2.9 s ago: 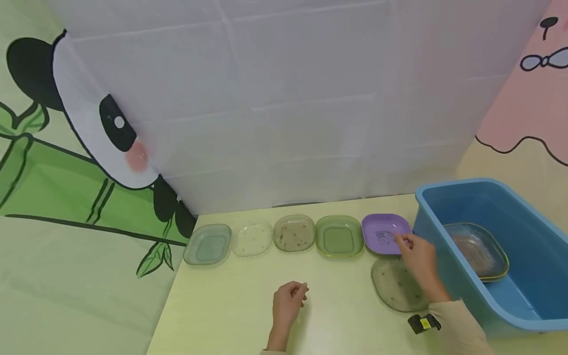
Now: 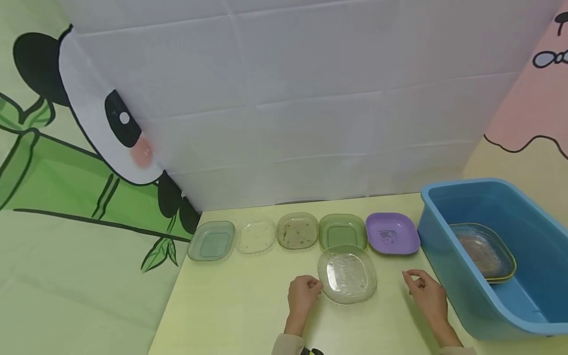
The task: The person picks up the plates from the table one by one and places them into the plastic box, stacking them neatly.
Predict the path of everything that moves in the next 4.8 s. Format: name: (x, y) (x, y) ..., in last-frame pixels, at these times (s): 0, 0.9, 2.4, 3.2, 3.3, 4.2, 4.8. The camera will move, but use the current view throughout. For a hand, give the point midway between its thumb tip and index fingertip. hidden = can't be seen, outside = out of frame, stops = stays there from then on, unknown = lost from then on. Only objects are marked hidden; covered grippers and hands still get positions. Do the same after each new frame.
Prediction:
textured smoky gray plate: (347, 274) (330, 249) (326, 260) (326, 261) (326, 261) (336, 256) (346, 243)
left hand: (311, 285) (292, 260) (290, 270) (291, 271) (292, 271) (284, 269) (272, 276)
right hand: (394, 271) (374, 264) (350, 270) (348, 273) (348, 274) (356, 272) (368, 260)

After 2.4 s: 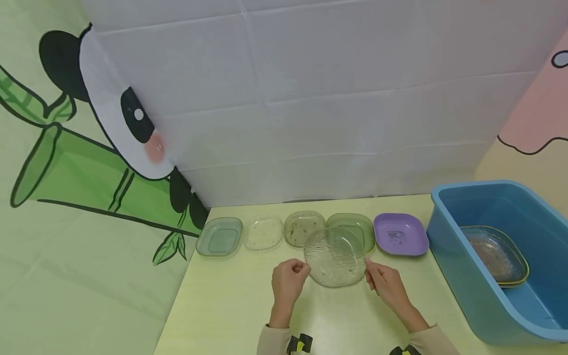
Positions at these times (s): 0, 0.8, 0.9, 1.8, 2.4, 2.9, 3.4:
textured smoky gray plate: (335, 257) (335, 259) (335, 259) (344, 255) (356, 242) (379, 205) (424, 175)
left hand: (298, 267) (299, 268) (300, 268) (292, 266) (280, 272) (276, 273) (271, 274)
right hand: (358, 269) (356, 272) (356, 272) (364, 271) (376, 259) (403, 224) (456, 198)

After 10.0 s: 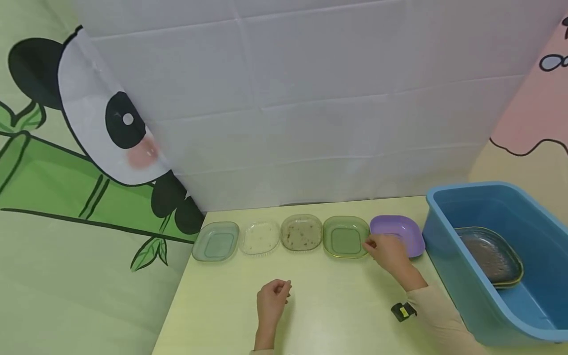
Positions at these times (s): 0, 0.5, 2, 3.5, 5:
clear teal plate with gold rim: (216, 242) (216, 242) (216, 241) (213, 240) (298, 263)

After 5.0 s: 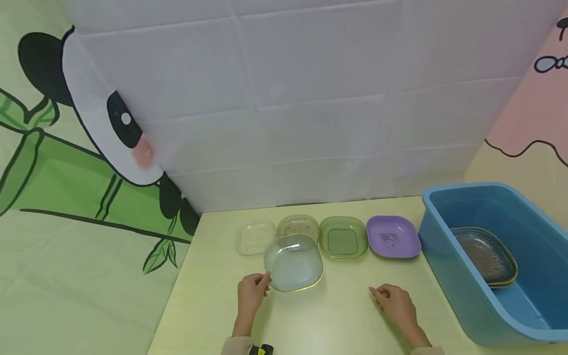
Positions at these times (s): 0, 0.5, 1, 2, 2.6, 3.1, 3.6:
clear teal plate with gold rim: (294, 263) (319, 265) (337, 272) (343, 278) (348, 255) (355, 229) (388, 207)
left hand: (262, 278) (285, 278) (302, 282) (308, 286) (293, 284) (285, 284) (281, 285)
right hand: (364, 292) (363, 292) (369, 279) (363, 288) (370, 268) (381, 240) (421, 222)

